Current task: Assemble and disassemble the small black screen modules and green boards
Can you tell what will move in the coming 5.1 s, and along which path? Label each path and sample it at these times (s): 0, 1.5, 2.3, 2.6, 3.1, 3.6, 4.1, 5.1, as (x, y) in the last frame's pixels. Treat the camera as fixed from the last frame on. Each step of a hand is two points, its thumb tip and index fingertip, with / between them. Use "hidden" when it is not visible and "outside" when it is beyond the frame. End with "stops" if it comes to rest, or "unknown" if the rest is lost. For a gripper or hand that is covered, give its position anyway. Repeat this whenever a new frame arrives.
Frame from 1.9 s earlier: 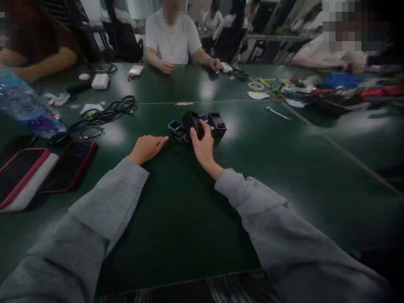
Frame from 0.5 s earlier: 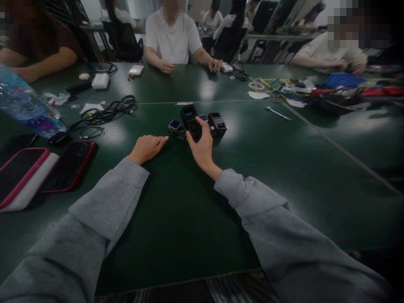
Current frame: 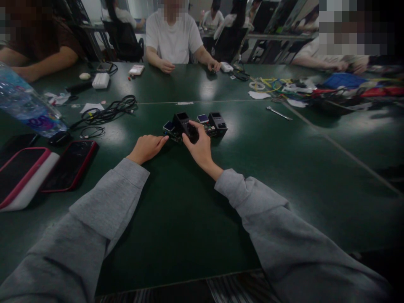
green circuit board with small screen: (172, 130) (167, 133) (159, 128) (158, 129) (156, 129) (157, 127) (159, 130) (159, 130)
left hand: (168, 138)/(161, 146) (159, 129)/(156, 133) (169, 144)/(171, 137) (169, 145)/(172, 135) (170, 145)/(172, 135) (171, 146)/(175, 136) stops
right hand: (186, 135)/(189, 122) (180, 140)/(174, 134) (182, 146)/(178, 132) (182, 143)/(178, 129) (202, 134)/(201, 122) (200, 140)/(197, 131) (190, 148)/(185, 133) (219, 132)/(221, 126)

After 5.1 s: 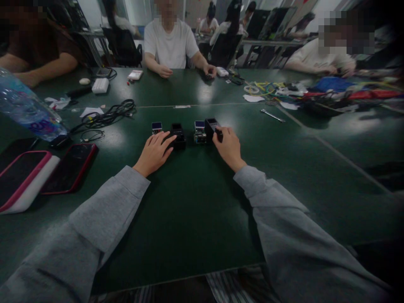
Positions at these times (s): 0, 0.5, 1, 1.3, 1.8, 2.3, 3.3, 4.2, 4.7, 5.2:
black plastic module case: (213, 130) (221, 133) (220, 132) (220, 132) (219, 132) (219, 132) (215, 133) (219, 132) (262, 151) (343, 186)
left hand: (172, 149)/(176, 137) (146, 133)/(148, 128) (152, 142)/(153, 137) stops
right hand: (216, 134)/(217, 128) (222, 137)/(227, 134) (216, 141)/(224, 130) (217, 141)/(224, 129) (218, 141)/(224, 129) (220, 137)/(224, 129) (214, 143)/(215, 132) (221, 138)/(224, 124) unknown

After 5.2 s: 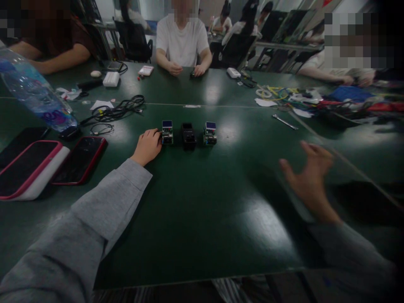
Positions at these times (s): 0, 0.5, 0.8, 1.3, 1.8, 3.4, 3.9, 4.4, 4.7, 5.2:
black plastic module case: (368, 202) (368, 202) (368, 202) (368, 202) (368, 202) (368, 202) (368, 202) (232, 180) (179, 171) (158, 168)
green circuit board with small screen: (210, 133) (211, 132) (207, 135) (207, 134) (210, 134) hidden hidden hidden (178, 167) (157, 165)
right hand: (268, 158)/(286, 137) (209, 145)/(207, 140) (217, 140)/(215, 134) (212, 137)/(217, 133) (217, 135)/(221, 132) unknown

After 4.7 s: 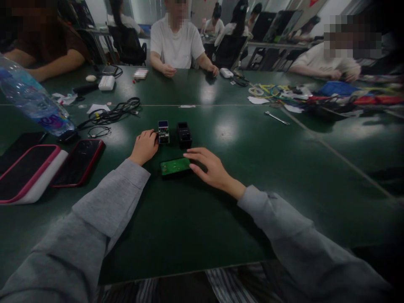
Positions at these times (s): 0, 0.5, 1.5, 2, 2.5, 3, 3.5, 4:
black plastic module case: (184, 135) (184, 133) (193, 137) (195, 138) (218, 171) (348, 185) stops
black plastic module case: (175, 169) (156, 167) stops
green circuit board with small screen: (163, 132) (163, 132) (163, 132) (163, 132) (163, 132) (164, 132) (189, 137) (189, 136)
green circuit board with small screen: (175, 166) (155, 165) stops
left hand: (157, 140)/(159, 135) (157, 141)/(159, 135) (158, 140)/(159, 135) (158, 140)/(159, 134) (158, 140)/(159, 135) (157, 140)/(158, 135) (165, 142)/(172, 136) (165, 143)/(172, 137)
right hand: (193, 165)/(186, 156) (188, 154)/(183, 141) (197, 145)/(198, 135) (197, 143)/(203, 131) (225, 180)/(227, 162) (322, 190)/(369, 171) (189, 151)/(189, 135) (195, 147)/(187, 142)

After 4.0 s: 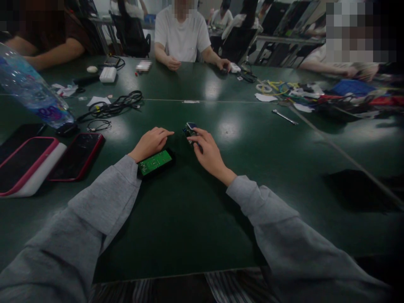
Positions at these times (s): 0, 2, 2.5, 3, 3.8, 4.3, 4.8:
black plastic module case: (359, 190) (359, 190) (359, 190) (316, 166) (180, 143) (181, 140) (181, 135)
black plastic module case: (157, 164) (157, 164) (157, 164) (157, 164) (157, 164) (164, 161) (179, 148)
green circuit board with small screen: (191, 132) hidden hidden (313, 159) (179, 139) (179, 138) (180, 135)
green circuit board with small screen: (155, 162) (155, 162) (155, 162) (155, 162) (155, 162) (162, 159) (178, 147)

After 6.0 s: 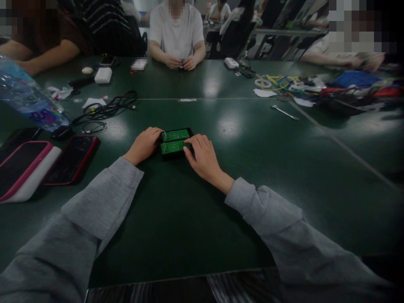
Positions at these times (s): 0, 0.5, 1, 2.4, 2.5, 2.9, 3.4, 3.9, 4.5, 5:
right hand: (185, 148)/(185, 144) (188, 147)/(187, 143) (187, 146)/(187, 143) (187, 148)/(186, 142) (186, 148)/(185, 142) (182, 152)/(179, 138) (179, 156)/(177, 140) stops

